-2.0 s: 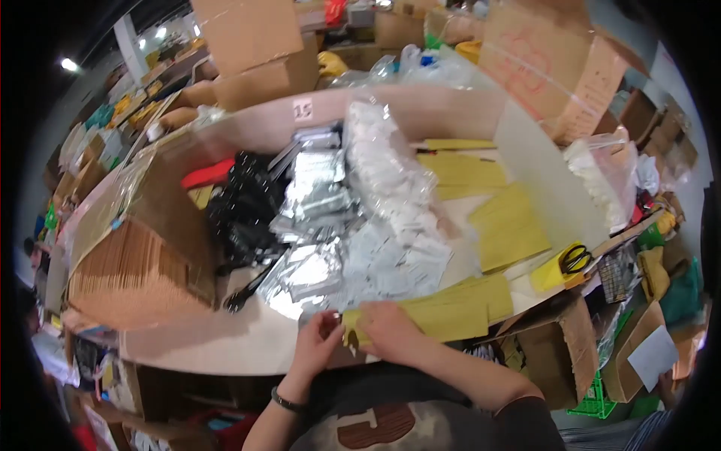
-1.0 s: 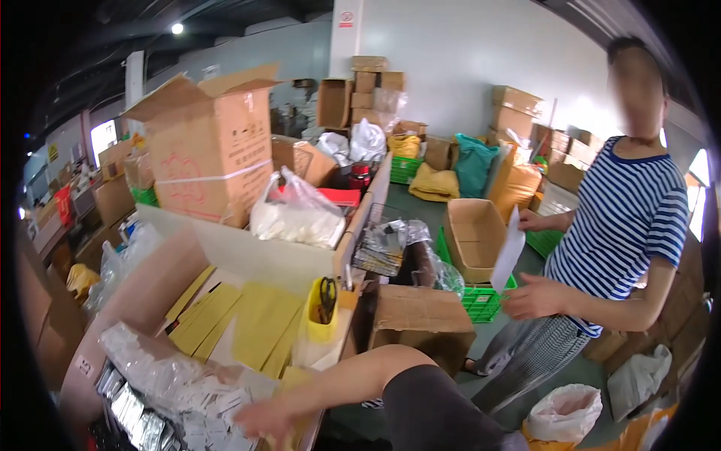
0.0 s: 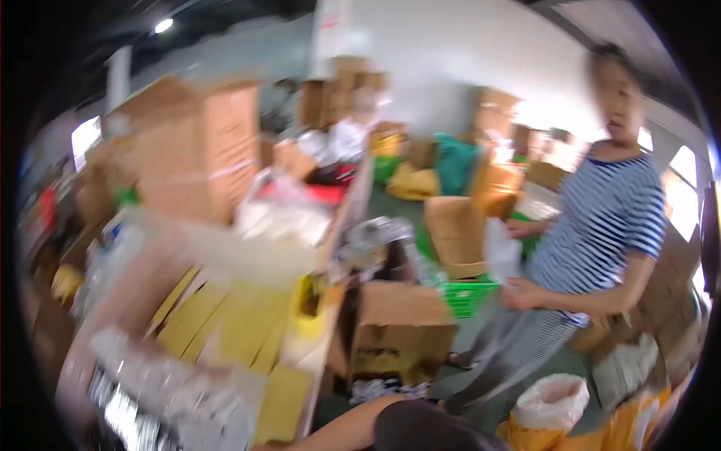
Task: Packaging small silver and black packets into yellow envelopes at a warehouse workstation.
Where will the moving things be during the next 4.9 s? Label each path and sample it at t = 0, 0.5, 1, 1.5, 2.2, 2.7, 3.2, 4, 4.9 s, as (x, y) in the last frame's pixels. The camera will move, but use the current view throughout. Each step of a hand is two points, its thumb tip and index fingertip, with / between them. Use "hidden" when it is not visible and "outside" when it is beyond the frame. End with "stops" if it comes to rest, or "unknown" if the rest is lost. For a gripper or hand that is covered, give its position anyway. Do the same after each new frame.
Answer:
yellow paper envelope: (282, 406) (270, 430) (276, 435) (276, 435) (276, 435) (276, 435) (283, 419) (280, 416) (285, 433)
left hand: outside outside outside outside outside outside outside/(186, 444) unknown
right hand: outside outside (234, 401)/(232, 398) (227, 428)/(225, 424) outside outside outside outside outside

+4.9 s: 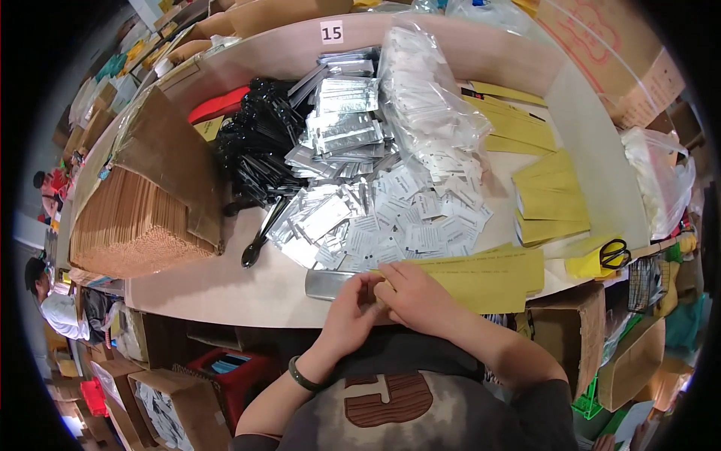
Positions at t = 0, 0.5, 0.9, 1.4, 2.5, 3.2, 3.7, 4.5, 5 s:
shiny metal guide tray: (330, 284) (358, 263) (422, 311) (358, 299) (336, 303) stops
yellow paper envelope: (460, 286) (549, 186) (546, 171) stops
yellow paper envelope: hidden (476, 279) (476, 279) (479, 277) (460, 284) stops
black plastic spoon: hidden hidden hidden hidden (264, 237) (272, 230) (254, 236) (274, 274) (313, 295)
silver foil packet with white sachets: hidden hidden hidden hidden hidden hidden (381, 207) (318, 223) (334, 305)
left hand: (378, 305)/(367, 280) (338, 314)/(322, 298) (381, 353)/(391, 321) (326, 328)/(322, 292) (292, 311)/(288, 292) (267, 251)/(259, 236) (250, 257)/(245, 251) (277, 294)/(272, 290) (307, 305)/(305, 305)
right hand: (390, 308)/(383, 290) (463, 245)/(474, 239) (411, 310)/(414, 287) (396, 288)/(404, 288) (404, 224)/(408, 217) (405, 224)/(404, 219) (393, 205)/(393, 200) (346, 229)/(341, 221) (369, 298)/(361, 283)

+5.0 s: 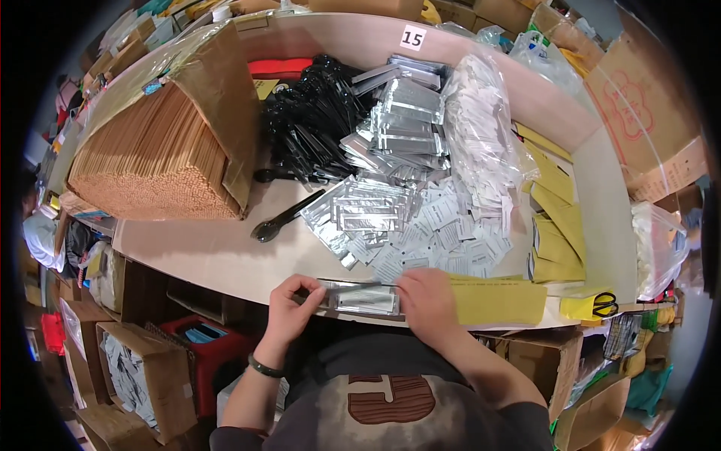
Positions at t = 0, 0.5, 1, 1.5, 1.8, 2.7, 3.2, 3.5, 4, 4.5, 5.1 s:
shiny metal guide tray: (358, 301) (358, 301) (358, 301) (358, 301) (358, 301) (456, 317) (410, 257) (381, 305) (355, 298) stops
yellow paper envelope: (478, 303) (486, 302) (483, 297) (483, 300) (480, 304) (570, 219) (570, 219) (570, 219) hidden hidden hidden
yellow paper envelope: hidden hidden hidden hidden hidden (503, 297) (490, 299) (490, 295) (477, 304) stops
black plastic spoon: (284, 218) (284, 218) (284, 218) (284, 218) (284, 218) (284, 218) (284, 218) (284, 218) (284, 218) (284, 218) (299, 214)
pair of wooden chopsticks: hidden hidden (148, 140) (343, 285) (360, 282) hidden hidden hidden hidden hidden hidden
left hand: (326, 292)/(323, 292) (171, 159)/(170, 154) (150, 150)/(148, 144) (292, 283)/(290, 282) (344, 281)/(327, 274) (415, 353)/(421, 320) (385, 293)/(371, 268) (348, 322)/(359, 284) (339, 302)/(337, 269) (288, 261)/(285, 245) (289, 227)/(287, 222)
right hand: (396, 298)/(394, 282) (388, 317)/(374, 301) (396, 313)/(383, 297) (412, 321)/(394, 303) (407, 325)/(399, 297) (458, 320)/(461, 297) (419, 294)/(433, 299) (408, 297)/(415, 299) (499, 229)/(504, 219) (439, 224)/(440, 214) (380, 233)/(383, 228)

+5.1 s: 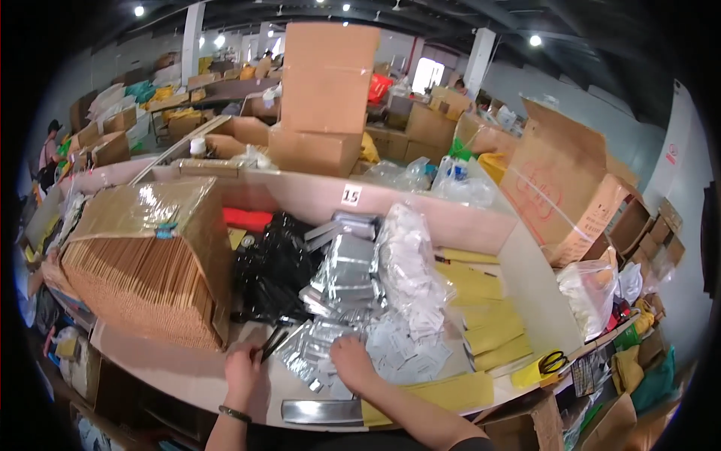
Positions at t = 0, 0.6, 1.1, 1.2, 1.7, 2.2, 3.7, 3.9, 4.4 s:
shiny metal guide tray: (322, 413) (322, 413) (322, 413) (322, 413) (322, 413) (322, 413) (341, 400) (333, 411) (418, 419)
yellow paper envelope: (434, 397) (434, 397) (434, 397) (434, 397) (430, 391) (431, 397) (429, 396) (428, 388) (504, 346)
black plastic spoon: (268, 344) (276, 376) (271, 371) (274, 373) (317, 390) hidden hidden hidden hidden
silver foil packet with white sachets: hidden (333, 331) (334, 336) (327, 376) (331, 402) (313, 404) hidden hidden hidden
left hand: (260, 355)/(257, 350) (270, 388)/(267, 384) (264, 385)/(260, 380) (268, 389)/(265, 383) (294, 406)/(300, 394) (176, 285)/(168, 284) (345, 412)/(339, 385) (324, 421)/(324, 397) (382, 445)/(389, 423)
right hand: (337, 357)/(339, 353) (332, 358)/(336, 356) (346, 334)/(350, 332) (343, 372)/(348, 369) (352, 398)/(349, 388) (343, 427)/(332, 410) (368, 420)/(358, 401) (369, 414)/(356, 402) (390, 419)/(393, 402)

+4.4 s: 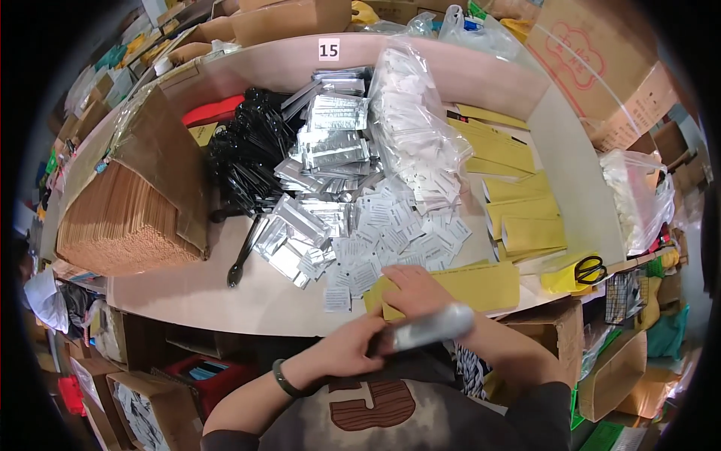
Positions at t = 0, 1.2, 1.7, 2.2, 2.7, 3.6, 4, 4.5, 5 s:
shiny metal guide tray: (420, 330) (332, 312) (313, 313) stops
yellow paper envelope: (456, 289) (456, 289) (456, 289) (456, 289) (456, 289) (444, 297) (442, 293) (439, 295) (436, 298)
black plastic spoon: (243, 254) (243, 254) (243, 254) (256, 238) (253, 248) hidden hidden hidden hidden
silver foil packet with white sachets: hidden hidden (308, 249) (309, 223) (305, 229) (311, 310) (323, 308) (324, 309) (331, 306)
pair of wooden chopsticks: hidden hidden hidden hidden hidden hidden (137, 188) (312, 320) (321, 296)
left hand: (379, 361)/(388, 331) (318, 329)/(308, 292) (269, 309)/(262, 290) (260, 260)/(253, 248) (246, 263)/(241, 261) (137, 221)/(135, 220) (141, 200)/(133, 200) (251, 326)/(253, 322) (310, 300)/(294, 294)
right hand: (389, 327)/(392, 304) (439, 201)/(438, 196) (348, 269)/(347, 265) (326, 241)/(328, 236) (319, 232)/(320, 227) (340, 331)/(321, 316) (355, 333)/(341, 314) (374, 332)/(352, 319) (368, 328)/(359, 305)

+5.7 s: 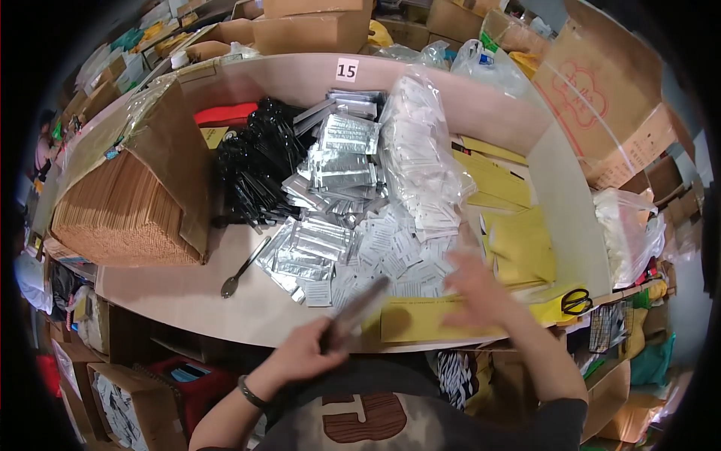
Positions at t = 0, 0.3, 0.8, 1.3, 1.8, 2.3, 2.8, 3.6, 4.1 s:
shiny metal guide tray: (356, 311) (360, 317) (345, 324) (336, 327) (325, 329) (312, 332) stops
yellow paper envelope: (520, 239) (525, 225) stops
yellow paper envelope: (434, 319) (462, 325) (453, 321) (432, 331) stops
left hand: (344, 359)/(338, 330) (341, 355)/(335, 333) (313, 347)/(316, 320) (318, 306)/(314, 282) unknown
right hand: (440, 316)/(437, 286) (374, 337)/(387, 329) (370, 319)/(377, 321) (413, 249)/(410, 242) (416, 260)/(415, 253) (431, 255)/(424, 245) (421, 253)/(425, 247) (406, 238)/(409, 215) (430, 238)/(429, 228)

